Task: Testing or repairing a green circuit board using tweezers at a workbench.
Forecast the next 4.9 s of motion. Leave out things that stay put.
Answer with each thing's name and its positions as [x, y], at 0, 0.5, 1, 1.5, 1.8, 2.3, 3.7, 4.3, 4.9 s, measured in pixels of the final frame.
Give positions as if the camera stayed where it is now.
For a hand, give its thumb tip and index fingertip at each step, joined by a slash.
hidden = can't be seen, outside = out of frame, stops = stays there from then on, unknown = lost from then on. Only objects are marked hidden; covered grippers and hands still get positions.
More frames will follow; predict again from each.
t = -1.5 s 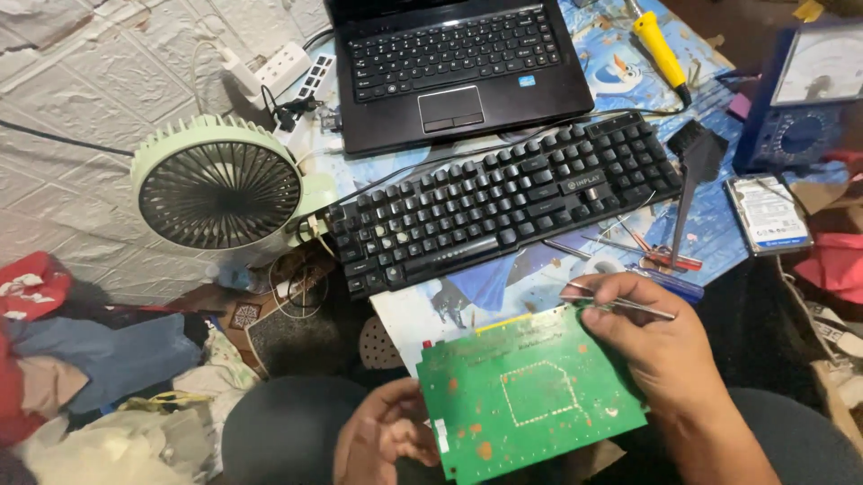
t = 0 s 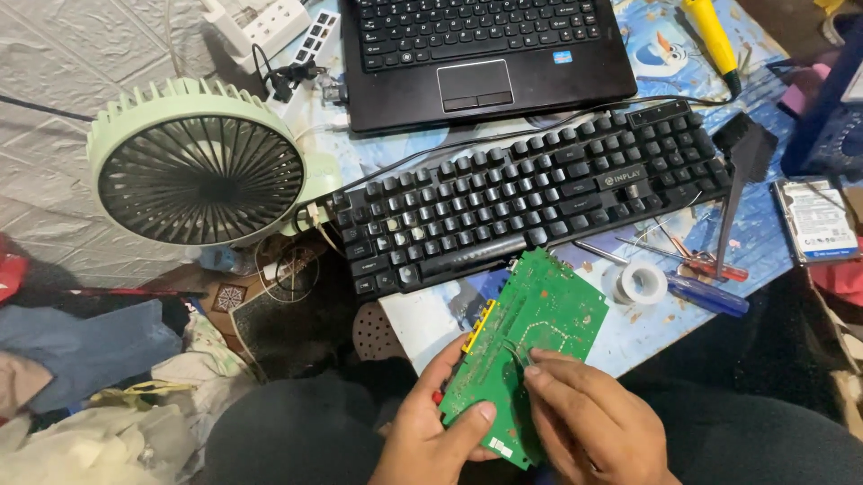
right hand: [533, 409]/[529, 376] [530, 407]/[529, 376] [528, 408]/[528, 379] [525, 401]/[523, 375] [521, 401]/[521, 373] [520, 409]/[520, 382] [516, 416]/[515, 386] [518, 426]/[514, 390] [519, 426]/[515, 391]

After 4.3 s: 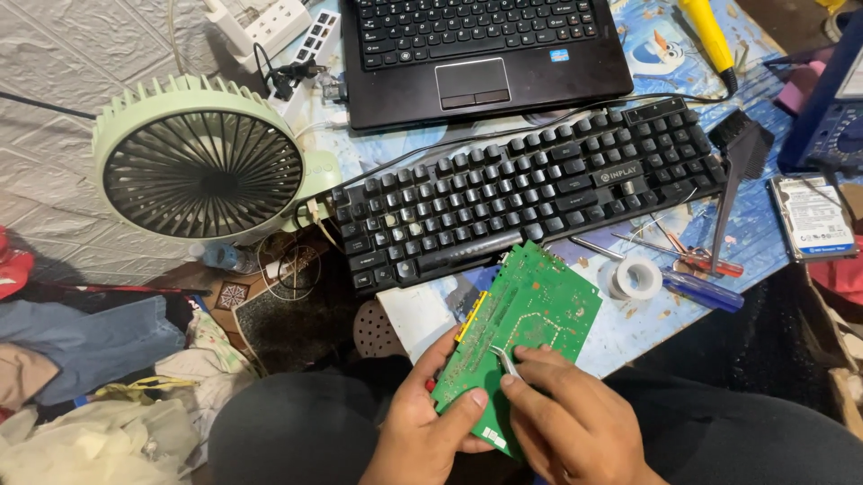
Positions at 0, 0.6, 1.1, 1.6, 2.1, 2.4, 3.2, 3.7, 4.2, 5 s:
curved metal tweezers: [510, 366] [513, 365] [512, 366] [510, 369] [508, 375] [510, 372] [507, 380] [502, 390] stops
right hand: [514, 417]/[510, 382] [514, 416]/[511, 383] [516, 416]/[512, 381] [513, 416]/[509, 385] [508, 420]/[505, 390] [512, 423]/[509, 389] [507, 429]/[506, 399] [507, 438]/[501, 409] [508, 436]/[503, 408] [503, 437]/[499, 413]

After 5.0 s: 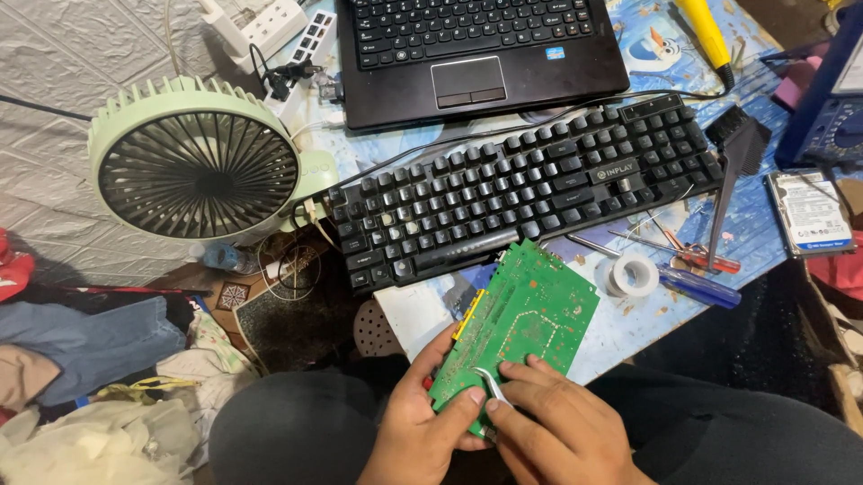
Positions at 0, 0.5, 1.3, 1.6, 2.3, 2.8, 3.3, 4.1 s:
curved metal tweezers: [494, 388] [494, 389] [500, 383] [497, 386] [504, 377] [528, 359] [548, 364] [514, 384]
left hand: [479, 390]/[468, 327] [481, 389]/[471, 325] [481, 390]/[467, 327] [479, 392]/[463, 329] [481, 391]/[463, 328] [478, 392]/[461, 327] stops
right hand: [497, 434]/[493, 410] [496, 434]/[491, 408] [501, 430]/[497, 403] [499, 435]/[495, 406] [503, 423]/[500, 394] [530, 404]/[527, 376] [549, 394]/[547, 374] [516, 409]/[522, 395]

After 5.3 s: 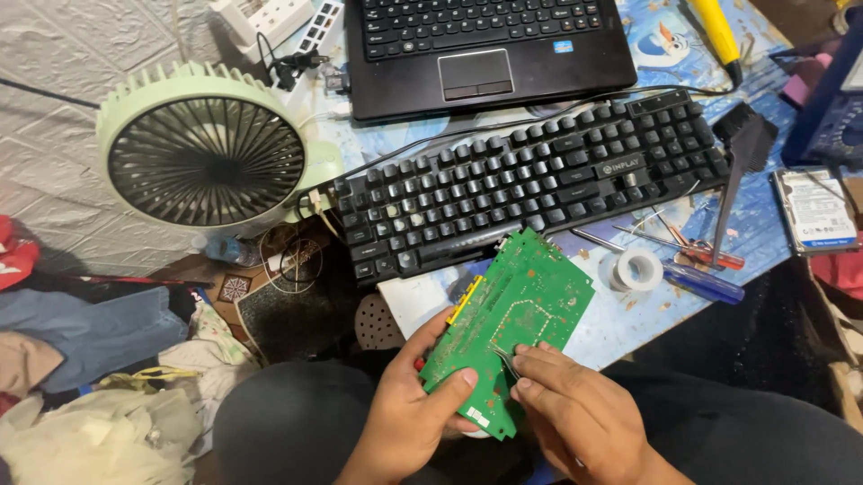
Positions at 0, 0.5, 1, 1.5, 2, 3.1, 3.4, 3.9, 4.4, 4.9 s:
curved metal tweezers: [516, 373] [518, 375] [515, 376] [559, 383] [538, 388] [524, 389] [526, 386] [528, 385] [531, 385] [537, 378]
right hand: [524, 406]/[520, 386] [526, 407]/[522, 387] [522, 407]/[520, 394] [555, 392]/[550, 380] [543, 407]/[542, 396] [534, 412]/[532, 405] [533, 409]/[533, 399] [538, 408]/[537, 401] [538, 405]/[541, 396] [555, 407]/[542, 390]

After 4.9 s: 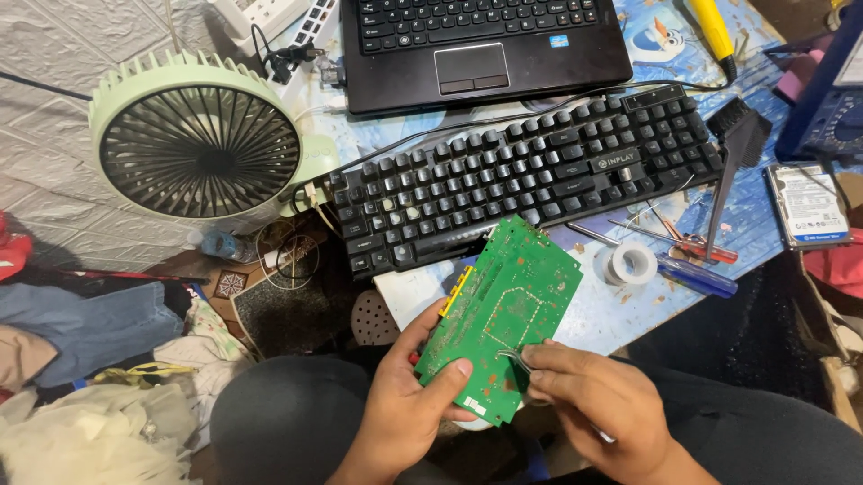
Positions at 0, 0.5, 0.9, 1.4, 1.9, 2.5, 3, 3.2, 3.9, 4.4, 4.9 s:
curved metal tweezers: [530, 370] [560, 385] [549, 382] [541, 386] [534, 384] [484, 389] [471, 390] stops
left hand: [465, 361]/[448, 304] [463, 360]/[446, 301] [461, 365]/[452, 306] [468, 370]/[460, 310] [469, 372]/[464, 308] [471, 370]/[460, 309] [469, 369]/[465, 308] stops
right hand: [548, 399]/[535, 382] [554, 392]/[553, 388] [553, 403]/[557, 391] [544, 409]/[549, 398] [540, 412]/[542, 395] [488, 415]/[489, 397] [472, 414]/[472, 395] [478, 410]/[478, 395] [473, 415]/[473, 397] [473, 418]/[471, 396] [480, 419]/[476, 394]

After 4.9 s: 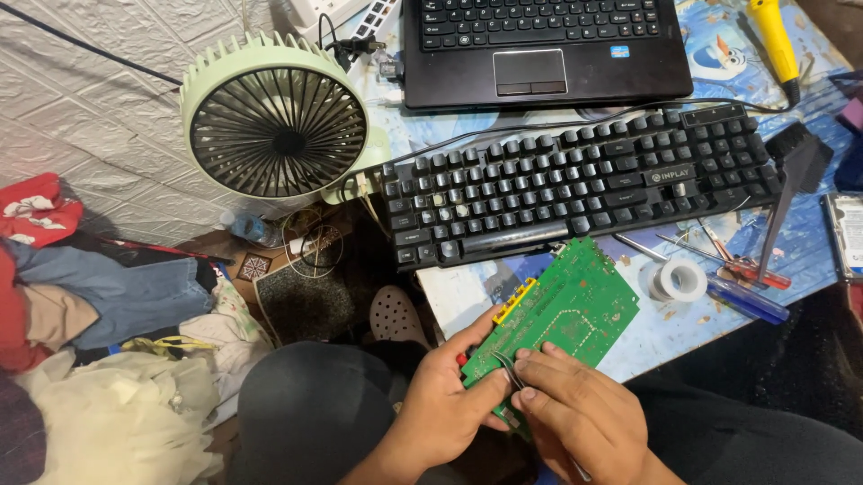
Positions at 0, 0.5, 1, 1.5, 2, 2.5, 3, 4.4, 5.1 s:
curved metal tweezers: [520, 387] [521, 383] [519, 388] [520, 385] [529, 377] [584, 354] [576, 344] [558, 355] [556, 357]
right hand: [527, 419]/[523, 395] [530, 414]/[525, 393] [528, 421]/[522, 398] [523, 414]/[520, 392] [540, 407]/[534, 388] [574, 365]/[583, 351] [577, 370]/[573, 351] [571, 392]/[553, 369] [581, 396]/[552, 371]

